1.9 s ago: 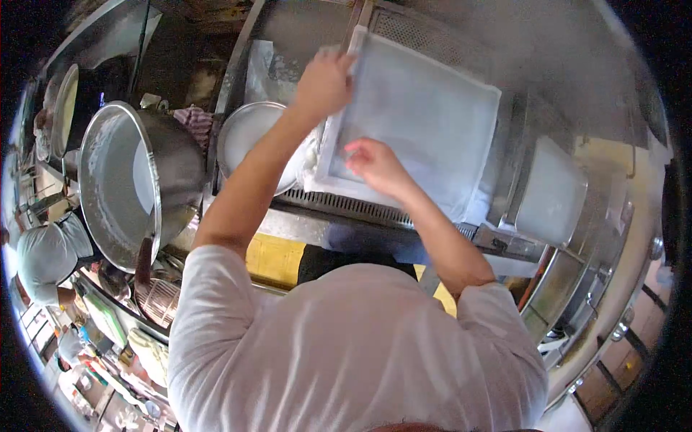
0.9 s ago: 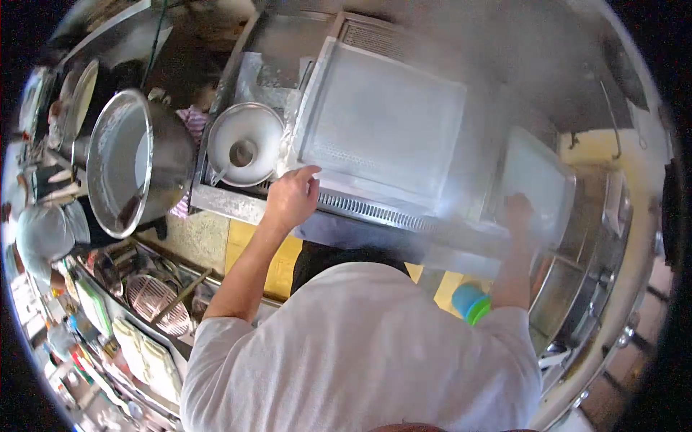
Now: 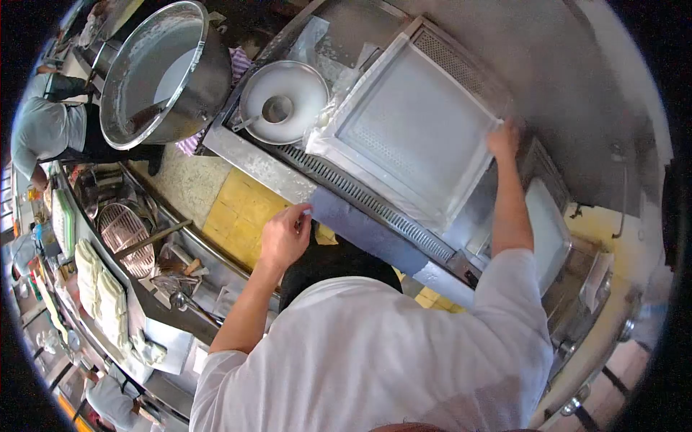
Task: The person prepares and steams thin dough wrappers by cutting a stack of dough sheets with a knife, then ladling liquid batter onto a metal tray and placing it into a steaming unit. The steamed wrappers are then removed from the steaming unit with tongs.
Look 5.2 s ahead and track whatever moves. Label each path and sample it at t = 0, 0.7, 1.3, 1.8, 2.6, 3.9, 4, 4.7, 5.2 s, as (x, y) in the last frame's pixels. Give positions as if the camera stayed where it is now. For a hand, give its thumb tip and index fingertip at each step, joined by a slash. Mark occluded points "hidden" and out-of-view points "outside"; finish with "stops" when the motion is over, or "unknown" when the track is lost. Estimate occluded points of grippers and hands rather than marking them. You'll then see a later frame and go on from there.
long ladle with wooden handle: (151, 111) (151, 111) (151, 111) (151, 111) (151, 111) hidden hidden (129, 128) (150, 90)
left hand: (307, 218)/(308, 209) (251, 216)/(254, 207) (274, 247)/(274, 237) (319, 262)/(323, 253) (176, 233)/(175, 223) (99, 154)/(104, 145) (93, 166)/(97, 158) (121, 151)/(121, 150) (121, 154)/(120, 147)
right hand: (488, 131)/(509, 119) (390, 133)/(390, 131) (442, 202)/(444, 208) (500, 251)/(505, 252) (147, 165)/(102, 133) (151, 101)/(162, 82) (143, 109)/(156, 88) (137, 121)/(143, 111) (170, 99)/(176, 92)

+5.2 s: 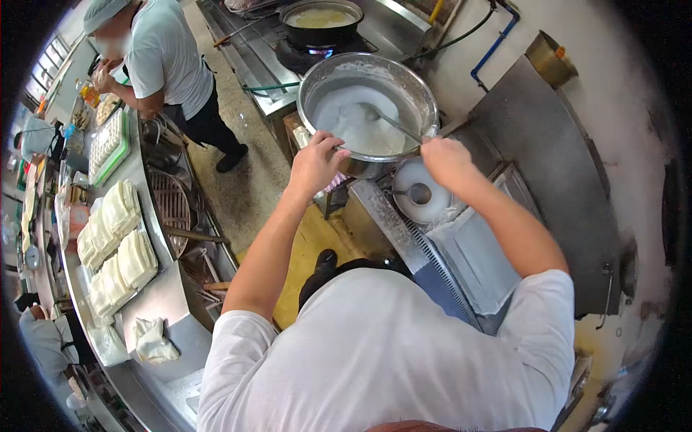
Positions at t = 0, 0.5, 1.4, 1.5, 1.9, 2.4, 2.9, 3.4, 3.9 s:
long ladle with wooden handle: (402, 130) (378, 133) (403, 124) (414, 132) (383, 130) (408, 142) (408, 133) (435, 143) (441, 145)
left hand: (348, 152)/(340, 144) (345, 150)/(339, 140) (347, 150)/(341, 139) (347, 150)/(342, 139) (347, 149)/(341, 140) (345, 148)/(339, 139) (346, 149)/(340, 140) (390, 154)/(391, 141) (443, 153)/(452, 153)
right hand: (433, 155)/(434, 153) (411, 164)/(411, 163) (433, 153)/(434, 156) (444, 144)/(447, 146) (416, 164)/(418, 164) (428, 146)/(445, 150) (432, 158)/(440, 172) (454, 198)/(452, 181) (451, 201)/(440, 197)

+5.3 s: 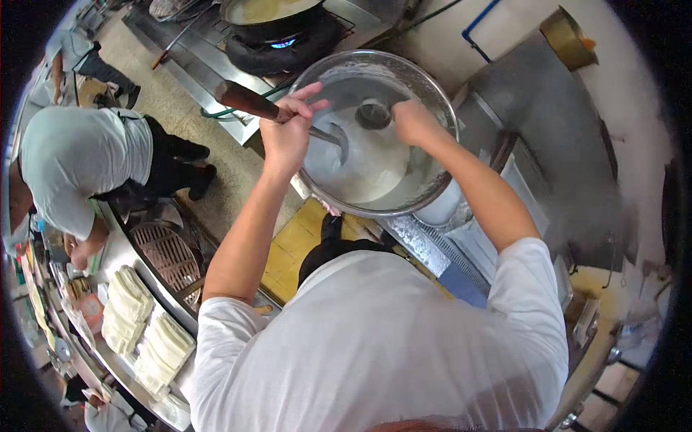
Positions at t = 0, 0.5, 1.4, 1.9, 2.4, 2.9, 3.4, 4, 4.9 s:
long ladle with wooden handle: (297, 124) (290, 145) (290, 148) (318, 111) stops
small metal measuring cup: (373, 114) (358, 124) (413, 138) (525, 211) (534, 237) (525, 239) (527, 246) (552, 225) (551, 266)
left hand: (306, 120)/(306, 115) (301, 142)/(302, 141) (301, 143)/(287, 123) (307, 222)/(305, 220) (453, 255)/(452, 247) (472, 249)/(472, 243) (461, 234)/(463, 227) (495, 254)/(498, 237) (520, 227)/(523, 201)
right hand: (403, 120)/(400, 120) (376, 129)/(377, 132) (444, 155)/(440, 157) (536, 231)/(532, 232) (529, 249)/(528, 255) (521, 249)/(519, 254) (523, 261)/(521, 258) (540, 246)/(546, 236) (534, 288)/(540, 276)

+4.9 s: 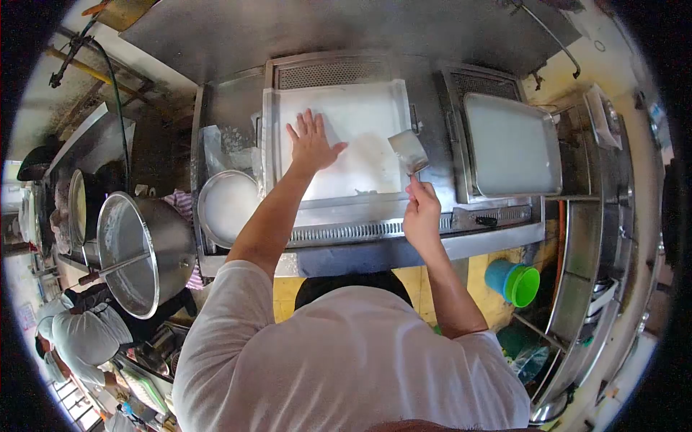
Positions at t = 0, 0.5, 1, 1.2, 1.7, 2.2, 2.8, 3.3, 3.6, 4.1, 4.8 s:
small metal measuring cup: (408, 150) (397, 154) (370, 152) (321, 162) (233, 223) (224, 223) stops
stainless steel steamer lid: hidden hidden hidden (267, 431) (267, 431) (267, 423) (267, 424) (213, 412) (211, 294) (320, 129) (341, 132)
crumpled yellowish rag: hidden hidden hidden outside outside outside outside outside (190, 354) (315, 104) (342, 104)
left hand: (341, 141)/(316, 114) (291, 172)/(264, 159) (245, 238)/(244, 235) (235, 269)/(230, 267) (220, 380)/(214, 380) outside outside outside (186, 358)/(170, 360) (316, 91)/(298, 80) (340, 99)/(320, 90)
right hand: (415, 198)/(411, 176) (414, 195)/(406, 176) (401, 181)/(390, 162) (354, 188)/(344, 175) (247, 229)/(241, 223) (229, 257)/(229, 258) (274, 239)/(273, 222) (466, 169)/(470, 156) (480, 203)/(484, 192) (482, 275)/(493, 262) (458, 235)/(469, 221)

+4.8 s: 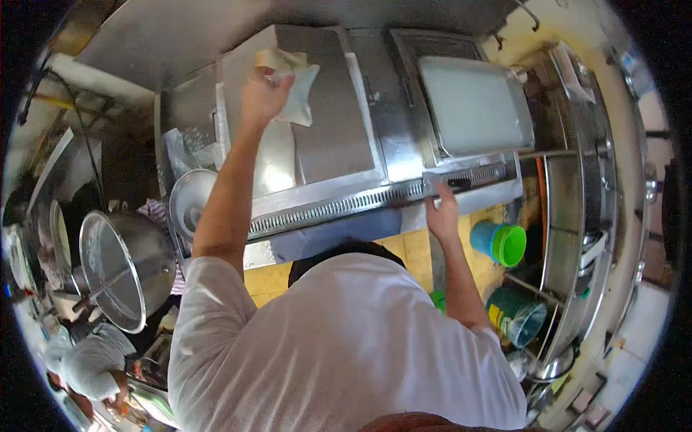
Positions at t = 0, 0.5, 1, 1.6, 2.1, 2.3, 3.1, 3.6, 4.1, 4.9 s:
crumpled yellowish rag: (290, 84) (272, 92) (273, 91) (275, 86) stops
white steaming cloth: (353, 401) (353, 401) (353, 401) (353, 401) (353, 401) (353, 401) (356, 400) (363, 409) (341, 380) (375, 348)
left hand: (287, 80)/(267, 75) (269, 250)/(256, 242) (240, 247)/(232, 241) (346, 255)/(334, 247) (305, 265)/(316, 245) (282, 336)/(290, 305) (386, 398)/(388, 401) (385, 427)/(387, 426) (373, 396)/(373, 386) (381, 377)/(373, 371)
right hand: (429, 199)/(439, 183) (269, 82)/(284, 62) (272, 81)/(282, 59) (446, 115)/(448, 119) (345, 282)/(329, 282) (335, 345)/(308, 347) (345, 397)/(326, 403) (342, 424)/(343, 424) (289, 382)/(288, 381) (394, 301)/(391, 302)

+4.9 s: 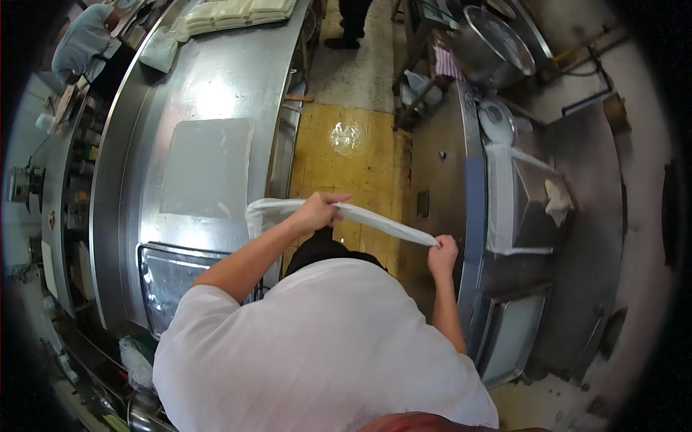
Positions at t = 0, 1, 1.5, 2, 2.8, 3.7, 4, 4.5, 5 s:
white steaming cloth: (344, 214) (498, 349) (519, 338) (508, 332) (508, 332) (513, 333) (525, 329) (518, 330) (520, 335)
left hand: (340, 208)/(350, 200) (539, 347)/(549, 345) (540, 317)/(536, 313) (504, 323)/(503, 316) (509, 324)/(508, 319) (559, 335)/(558, 334) (575, 323)/(575, 320) (560, 329)/(562, 330) (559, 337)/(560, 338)
right hand: (437, 245)/(436, 243) (475, 392)/(480, 390) (499, 376)/(505, 375) (497, 356)/(498, 352) (565, 359)/(563, 364) (538, 338)/(540, 331) (525, 359)/(525, 356) (539, 342)/(540, 337) (547, 339)/(548, 333)

